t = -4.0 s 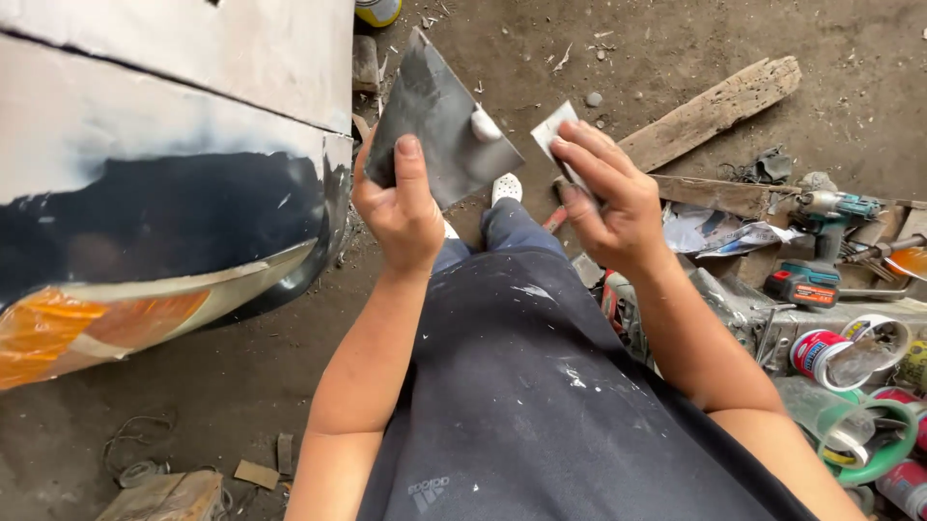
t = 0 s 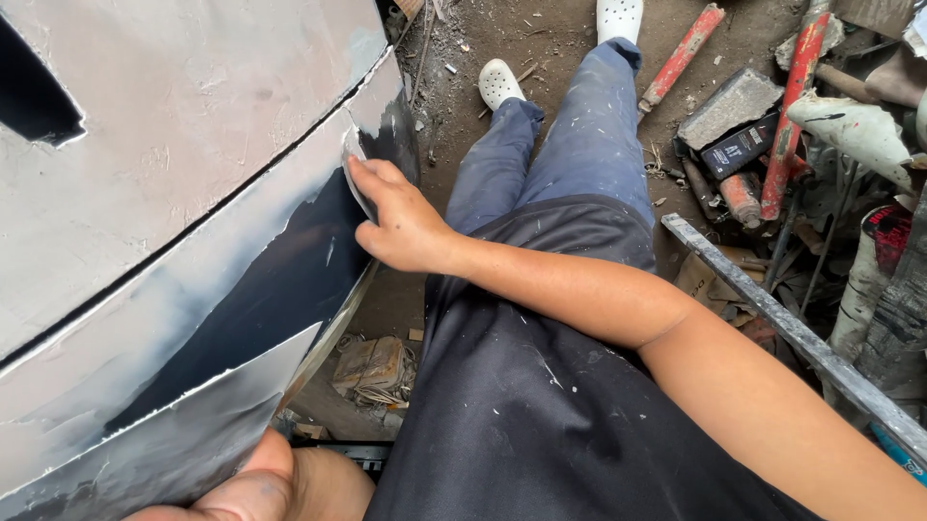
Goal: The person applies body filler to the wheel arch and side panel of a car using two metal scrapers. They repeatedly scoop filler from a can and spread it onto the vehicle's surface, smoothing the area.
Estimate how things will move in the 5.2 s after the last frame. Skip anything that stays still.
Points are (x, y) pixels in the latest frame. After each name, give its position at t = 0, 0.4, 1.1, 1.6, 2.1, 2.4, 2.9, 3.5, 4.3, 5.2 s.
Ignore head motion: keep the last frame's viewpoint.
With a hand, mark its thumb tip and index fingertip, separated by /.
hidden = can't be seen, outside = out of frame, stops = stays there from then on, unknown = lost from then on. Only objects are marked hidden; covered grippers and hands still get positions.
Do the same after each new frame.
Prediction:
large metal scraper: (181, 441) (186, 433) (205, 380) (222, 333) (358, 224) (197, 297) (221, 343) (226, 346) (233, 359) (338, 283)
small metal scraper: (358, 171) (389, 129) (375, 126) (411, 151) (467, 125) (432, 150) (389, 87) (407, 153) (393, 143) (430, 199)
left hand: (101, 477)/(166, 375) (112, 407)/(197, 361) unknown
right hand: (370, 221)/(357, 152) (410, 164)/(386, 109) (388, 153)/(366, 117) (440, 174)/(399, 146) (513, 184)/(451, 166) (484, 177)/(416, 147) (403, 107)/(382, 64) (425, 175)/(399, 136) (407, 166)/(382, 125) (475, 213)/(423, 212)

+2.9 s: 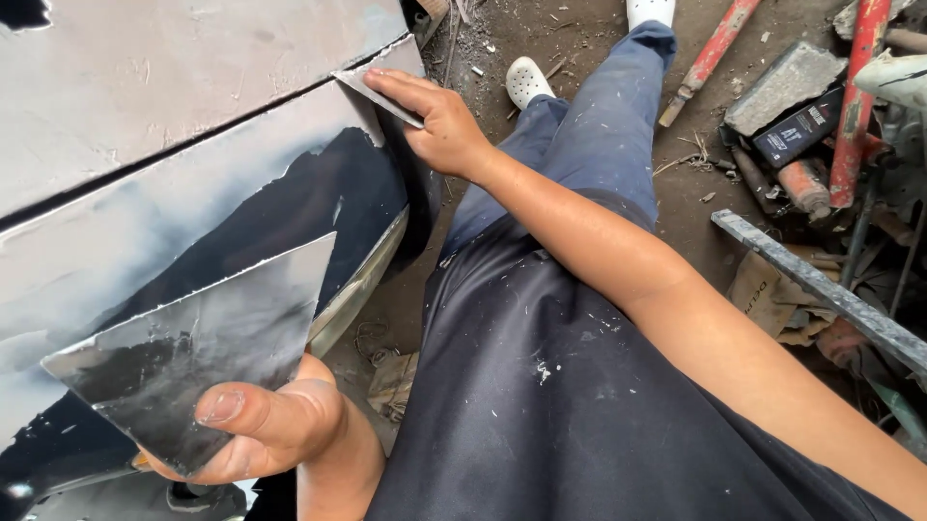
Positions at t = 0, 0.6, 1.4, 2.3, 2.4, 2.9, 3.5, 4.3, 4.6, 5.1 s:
large metal scraper: (200, 347) (207, 351) (214, 363) (317, 287) (244, 344) (221, 379) (227, 372) (339, 270) (388, 251) (412, 233)
small metal scraper: (377, 97) (400, 160) (385, 151) (418, 201) (413, 159) (353, 113) (368, 128) (464, 176) (490, 229) (490, 227)
left hand: (214, 380)/(142, 366) (217, 395)/(130, 392) (224, 394)/(144, 383) (313, 324)/(278, 306) (274, 372)/(208, 374) (234, 415)/(154, 421) (236, 413)/(165, 400) (334, 308)/(294, 290) (363, 274)/(343, 238) (396, 259)/(367, 241)
right hand: (393, 115)/(367, 76) (420, 180)/(389, 143) (402, 172)/(371, 134) (466, 212)/(411, 215) (455, 193)/(405, 189) (383, 142)/(340, 130) (393, 161)/(361, 134) (492, 197)/(443, 171) (535, 253)/(478, 232) (526, 245)/(472, 225)

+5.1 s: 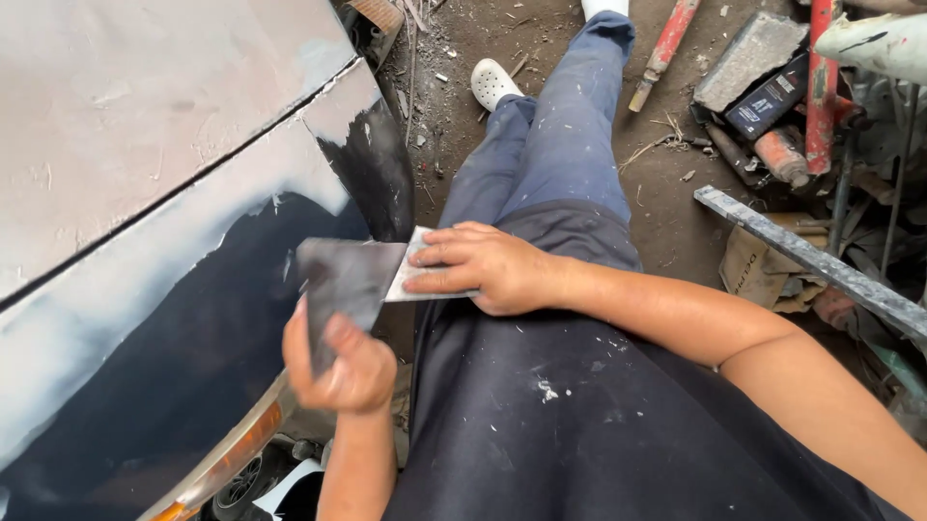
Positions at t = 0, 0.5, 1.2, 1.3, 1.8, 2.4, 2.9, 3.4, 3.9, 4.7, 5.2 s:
large metal scraper: (345, 289) (350, 310) (343, 303) (342, 296) (335, 307) (311, 398) (263, 469) (237, 439) outside (219, 482) (224, 460)
small metal scraper: (427, 268) (379, 131) (367, 146) (354, 153) (402, 268) (415, 354) (354, 336) (335, 375) (281, 249) (189, 228) (144, 258)
left hand: (331, 317)/(302, 304) (343, 330)/(320, 319) (336, 320)/(322, 306) (334, 317)/(323, 301) (308, 329)/(299, 300) (314, 412)/(284, 390) (249, 500)/(227, 471) (254, 452)/(216, 437) outside (220, 505)/(208, 490) (230, 478)/(220, 465)
right hand: (467, 278)/(408, 270) (377, 127)/(365, 122) (364, 141)/(349, 140) (362, 156)/(344, 154) (458, 285)/(393, 274) (475, 349)/(402, 380) (420, 332)/(358, 363) (400, 376)/(332, 395) (308, 262)/(244, 231) (212, 234)/(164, 212) (175, 272)/(124, 245)

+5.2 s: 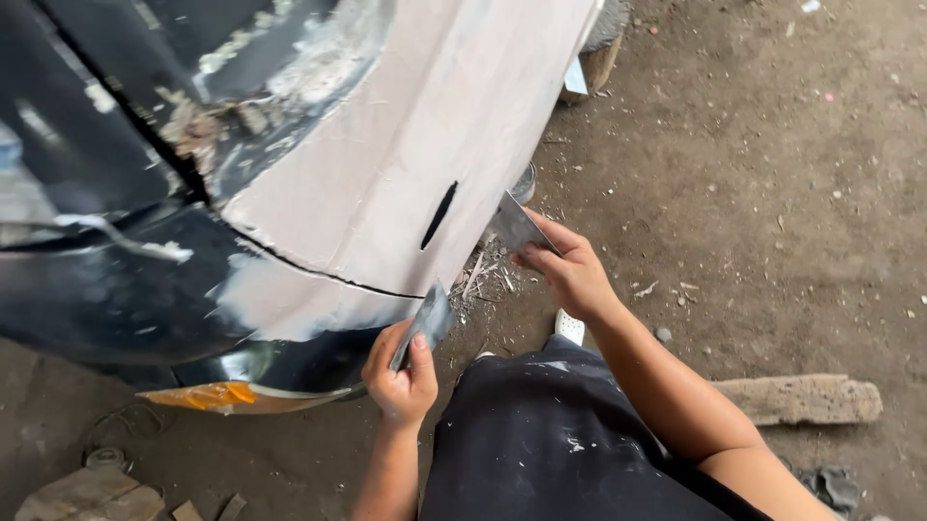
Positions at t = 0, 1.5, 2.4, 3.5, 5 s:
large metal scraper: (424, 323) (428, 296) (465, 259) (582, 186) (653, 76)
small metal scraper: (520, 227) (500, 285) (532, 282) (645, 238) (697, 34)
left hand: (418, 333)/(414, 320) (389, 311)/(382, 285) (449, 272)/(439, 248) (571, 195)/(564, 174) (650, 80)/(643, 71)
right hand: (527, 248)/(516, 213) (526, 316)/(484, 288) (558, 308)/(527, 286) (663, 272)/(644, 231) (708, 25)/(692, 27)

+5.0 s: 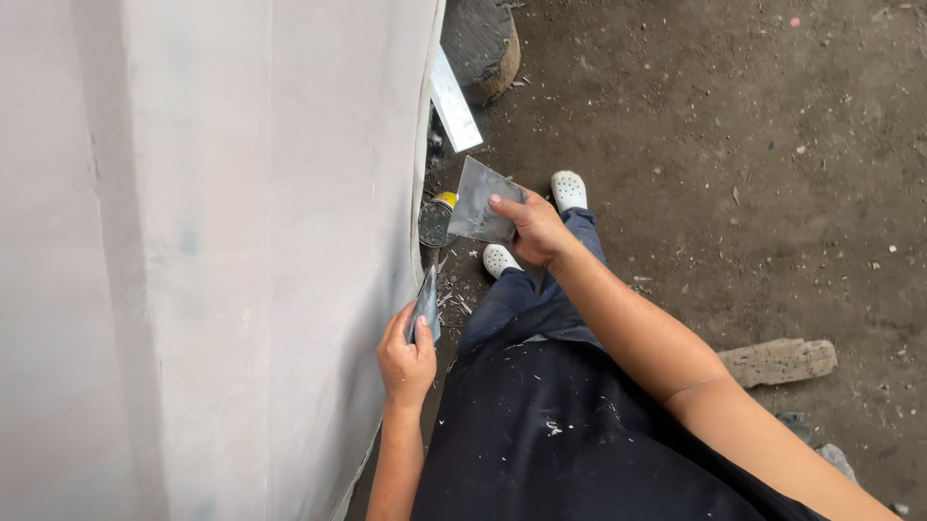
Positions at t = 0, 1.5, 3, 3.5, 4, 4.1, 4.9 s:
large metal scraper: (424, 304) (443, 220) (401, 176) (419, 197) (411, 177) (416, 176) (401, 230)
small metal scraper: (485, 203) (410, 84) (451, 53) (426, 47) (438, 104) (469, 138) (421, 46)
left hand: (419, 315)/(414, 299) (443, 231)/(433, 217) (399, 194)/(393, 187) (417, 211)/(409, 201) (406, 195)/(396, 180) (405, 196)/(397, 184) (400, 250)/(391, 238)
right hand: (493, 197)/(483, 187) (422, 74)/(419, 78) (479, 82)/(434, 45) (436, 50)/(405, 35) (468, 114)/(420, 106) (493, 138)/(440, 129) (447, 65)/(409, 52)

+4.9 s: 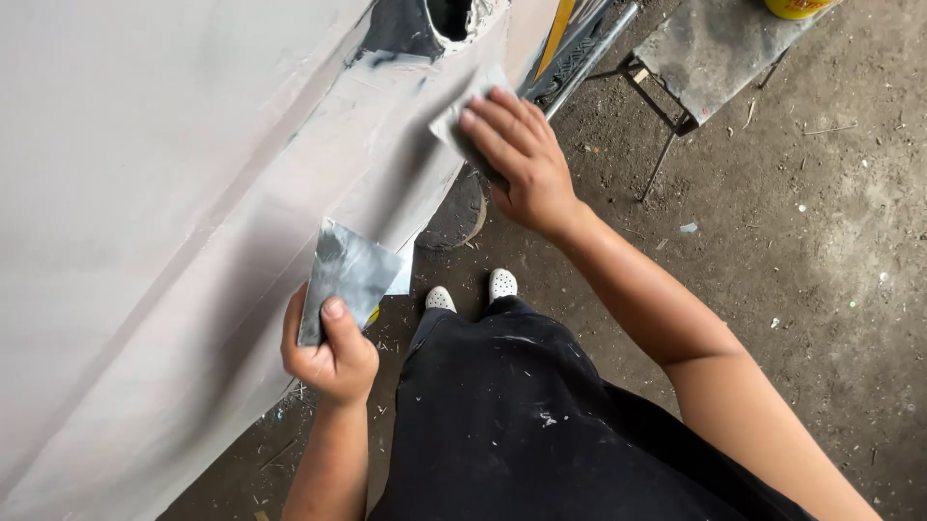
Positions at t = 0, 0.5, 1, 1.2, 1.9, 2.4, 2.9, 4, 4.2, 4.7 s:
large metal scraper: (345, 278) (344, 282) (396, 278) (413, 280) (442, 328) (447, 318) (365, 359) (478, 439) (556, 414) (539, 421)
small metal scraper: (472, 126) (467, 86) (469, 279) (508, 272) (612, 117) (585, 111) (435, 344) (442, 420) (475, 360) (471, 338)
left hand: (331, 300)/(329, 279) (331, 305)/(331, 281) (369, 288)/(370, 267) (391, 294)/(395, 274) (429, 344)/(427, 320) (434, 339)/(416, 301) (344, 380)/(348, 361) (479, 456)/(485, 432) (545, 428)/(554, 407) (504, 431)/(493, 405)
right hand: (483, 155)/(460, 125) (466, 118)/(451, 85) (492, 292)/(450, 264) (529, 306)/(485, 280) (613, 150)/(613, 84) (567, 133)/(556, 90) (451, 356)/(417, 327) (471, 422)/(439, 441) (488, 365)/(456, 363) (480, 347)/(459, 328)

